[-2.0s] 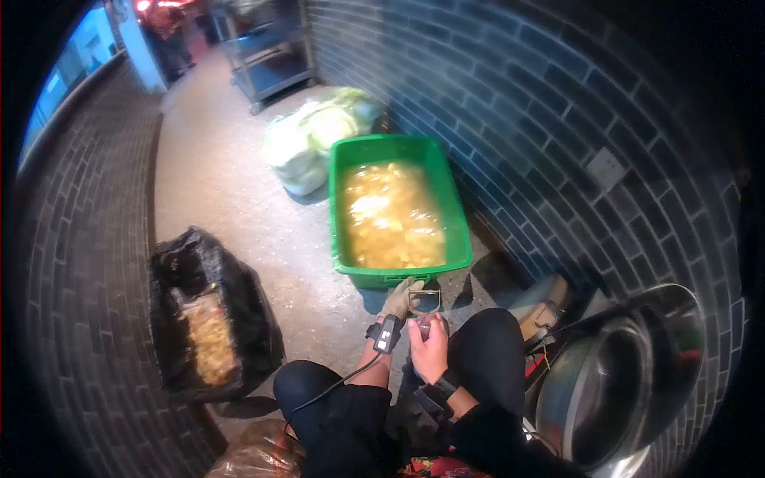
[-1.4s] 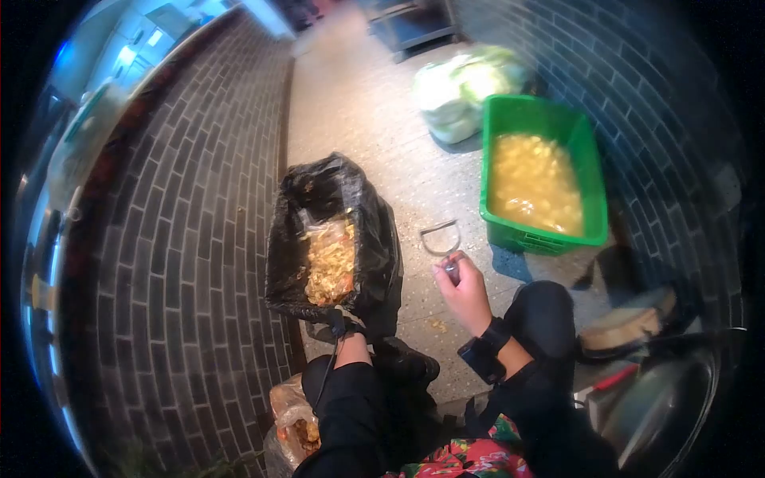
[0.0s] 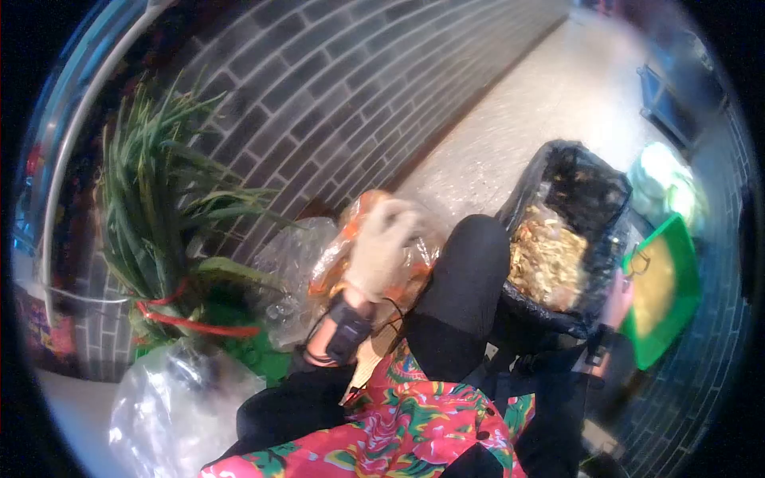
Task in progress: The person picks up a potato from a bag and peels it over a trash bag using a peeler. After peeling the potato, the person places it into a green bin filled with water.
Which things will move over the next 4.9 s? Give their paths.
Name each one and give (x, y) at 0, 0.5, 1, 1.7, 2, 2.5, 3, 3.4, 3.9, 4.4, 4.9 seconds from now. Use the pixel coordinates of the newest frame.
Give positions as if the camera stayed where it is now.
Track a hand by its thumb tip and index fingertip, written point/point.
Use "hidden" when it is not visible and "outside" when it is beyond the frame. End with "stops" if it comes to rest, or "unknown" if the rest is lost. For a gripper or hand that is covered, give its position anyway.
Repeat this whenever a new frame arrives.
metal Y-shaped peeler: (631, 270) (622, 281) (622, 278) (612, 282) (605, 273) (633, 240) (639, 214) (635, 209) (626, 221) (613, 212) (586, 220)
large oblong potato: (347, 289) (347, 289) (339, 289) (346, 289) (333, 264) (590, 174) (617, 202) (612, 202) (609, 211) (592, 199) (574, 173)
left hand: (411, 215)/(416, 211) (381, 323)/(383, 311) (353, 301)/(339, 284) (343, 286)/(338, 273) (312, 251)/(328, 240) (574, 142)/(588, 158) (605, 183)/(617, 193) (606, 188)/(610, 198) (612, 199)/(608, 195) (594, 181)/(586, 181) (566, 151)/(557, 154)
right hand: (621, 268)/(618, 274) (608, 277)/(606, 282) (607, 278)/(606, 284) (599, 291)/(599, 295) (592, 282)/(597, 282) (627, 263)/(636, 250) (639, 231)/(642, 219) (636, 228)/(638, 215) (626, 237)/(627, 228) (612, 228)/(613, 219) (586, 237)/(587, 226)

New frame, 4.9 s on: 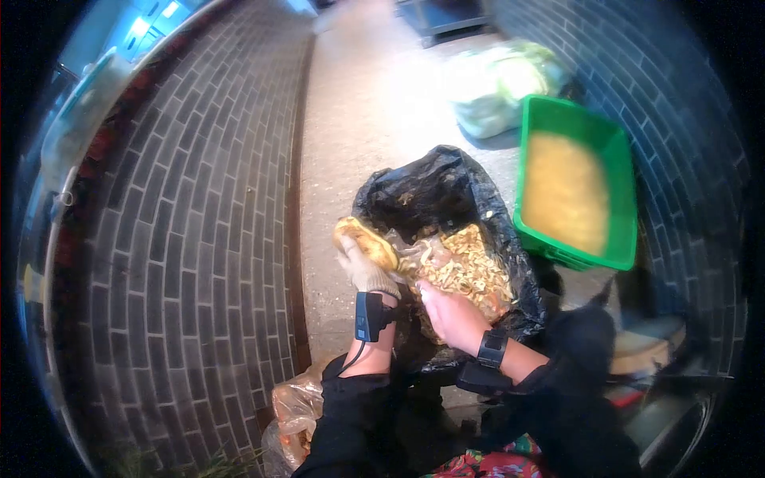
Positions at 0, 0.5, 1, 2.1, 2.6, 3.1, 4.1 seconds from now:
metal Y-shaped peeler: (414, 281) (437, 240) (454, 218) (460, 225) (433, 244) (407, 262) (448, 255)
large oblong potato: (367, 244) (372, 235) (420, 243) (380, 241) (416, 257) (442, 263) (392, 245)
left hand: (340, 235)/(345, 234) (340, 228)/(367, 214) (401, 229)/(417, 220) (352, 226)/(375, 217) (375, 248)/(417, 229) (394, 260)/(438, 237) (354, 235)/(398, 215)
right hand: (427, 300)/(423, 280) (456, 263)/(448, 252) (472, 238)/(467, 223) (470, 246)/(468, 232) (431, 290)/(431, 286) (408, 264)/(413, 253) (441, 266)/(443, 248)

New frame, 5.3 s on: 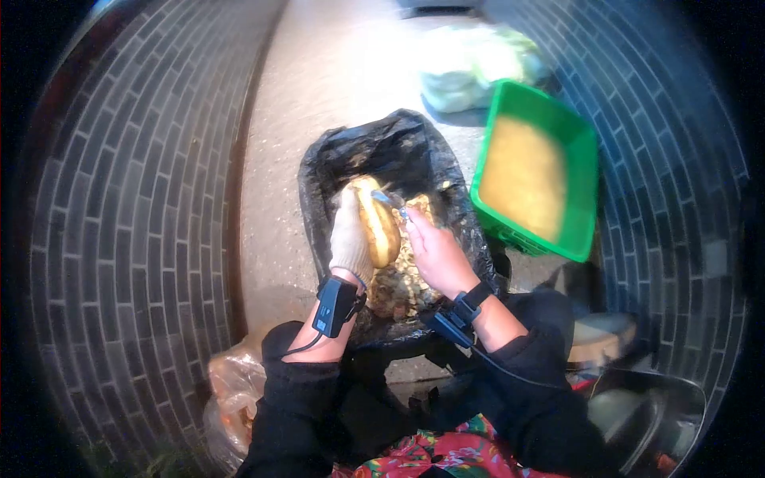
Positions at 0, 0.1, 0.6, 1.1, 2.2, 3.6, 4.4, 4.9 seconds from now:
metal Y-shaped peeler: (399, 208) (393, 221) (408, 198) (406, 206) (381, 253) (464, 182) (460, 200) (460, 182)
large oblong potato: (374, 221) (358, 216) (351, 198) (380, 218) (315, 198) (410, 214) (413, 220) (410, 226)
left hand: (344, 192)/(373, 195) (327, 189)/(356, 190) (324, 172)/(344, 170) (369, 189)/(365, 192) (281, 188)/(307, 175) (400, 190)/(386, 194) (414, 195)/(402, 205) (412, 198)/(389, 202)
right hand: (409, 229)/(408, 211) (405, 244)/(403, 227) (421, 220)/(419, 207) (418, 229)/(418, 211) (397, 262)/(393, 252) (467, 168)/(454, 169) (461, 166)/(459, 178) (463, 163)/(454, 169)

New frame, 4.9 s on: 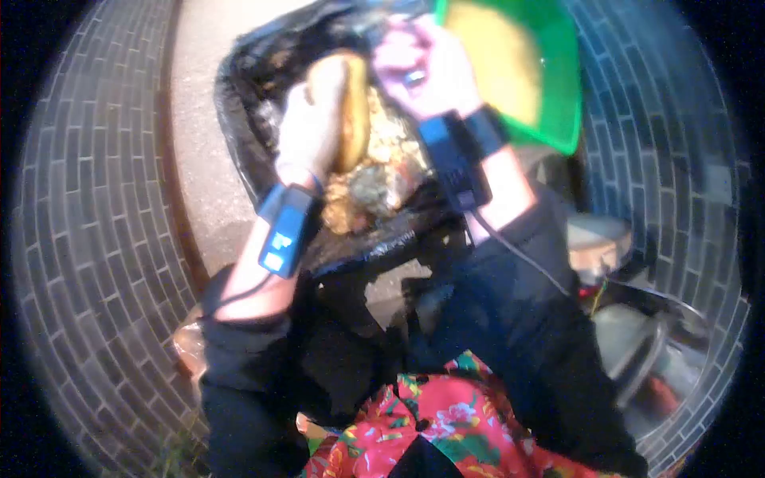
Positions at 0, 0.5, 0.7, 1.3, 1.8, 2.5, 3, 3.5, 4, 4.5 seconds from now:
metal Y-shaped peeler: (406, 42) (396, 25) (399, 25) (426, 24) (377, 76) (343, 79) (341, 76) (343, 73) (347, 71) (320, 27)
large oblong potato: (344, 111) (344, 109) (344, 110) (339, 106) (257, 99) (233, 112) (243, 102) (240, 101) (244, 98) (258, 99)
left hand: (337, 70)/(315, 89) (332, 67)/(319, 83) (336, 70)/(317, 86) (328, 63)/(317, 85) (224, 83)/(239, 100) (193, 102)/(206, 119) (204, 90)/(218, 106) (199, 88)/(215, 103) (205, 86)/(219, 102) (212, 82)/(242, 78)
right hand: (408, 18)/(395, 25) (416, 23)/(396, 18) (416, 25)/(398, 17) (438, 26)/(422, 15) (403, 71)/(394, 66) (360, 76)/(343, 70) (362, 73)/(349, 68) (360, 68)/(342, 62) (364, 68)/(353, 63) (332, 31)/(316, 35)

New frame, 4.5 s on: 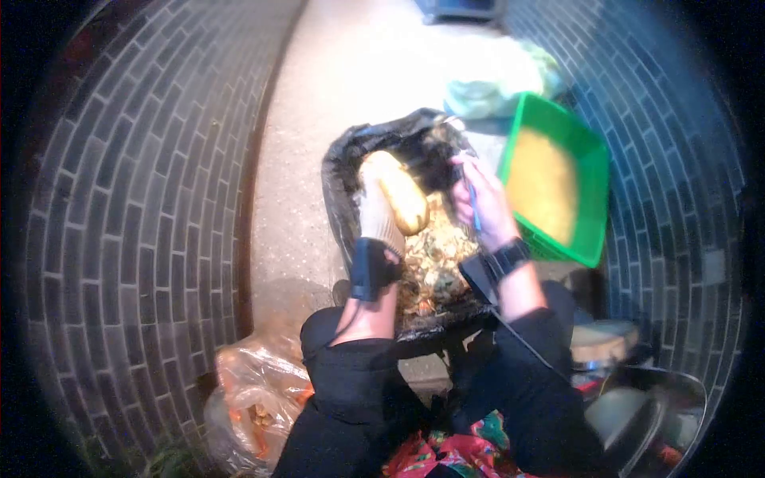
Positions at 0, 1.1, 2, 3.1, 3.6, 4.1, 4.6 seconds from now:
metal Y-shaped peeler: (459, 161) (439, 194) (449, 179) (424, 211) (445, 184) (431, 213) (453, 170)
large oblong potato: (396, 192) (399, 187) (419, 193) (372, 192) (399, 180) (355, 175) (418, 202)
left hand: (369, 165)/(383, 170) (386, 152)/(395, 166) (401, 156)/(413, 167) (337, 177)/(366, 171) (384, 146)/(381, 159) (321, 152)/(349, 146) (408, 166)/(417, 179)
right hand: (468, 168)/(454, 165) (453, 213)/(447, 200) (461, 197)/(457, 188) (434, 234)/(431, 220) (459, 203)/(453, 188) (446, 225)/(438, 215) (468, 183)/(462, 174)

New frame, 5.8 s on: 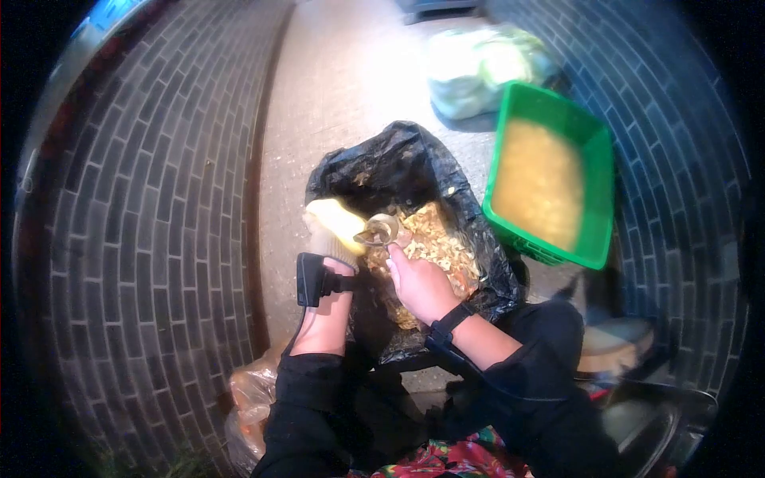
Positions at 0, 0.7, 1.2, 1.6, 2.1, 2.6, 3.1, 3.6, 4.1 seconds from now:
metal Y-shaped peeler: (386, 240) (409, 244) (422, 220) (427, 236) (398, 236) (388, 235) (384, 242) (377, 257) (395, 241)
large oblong potato: (338, 225) (330, 218) (365, 247) (377, 262) (368, 250) (363, 257) (359, 263) (351, 251) (342, 237)
left hand: (322, 211)/(333, 205) (297, 197)/(322, 192) (340, 213)/(375, 216) (357, 228)/(387, 233) (354, 229)/(369, 229) (354, 231)/(356, 233) (351, 234)/(355, 239) (331, 223)/(344, 227) (310, 215)/(334, 210)
right hand: (390, 265)/(393, 248) (416, 255)/(415, 247) (428, 241)/(426, 222) (423, 247)/(424, 242) (407, 241)/(410, 249) (393, 245)/(399, 255) (392, 259)/(397, 265) (386, 267)/(394, 277) (404, 249)/(412, 260)

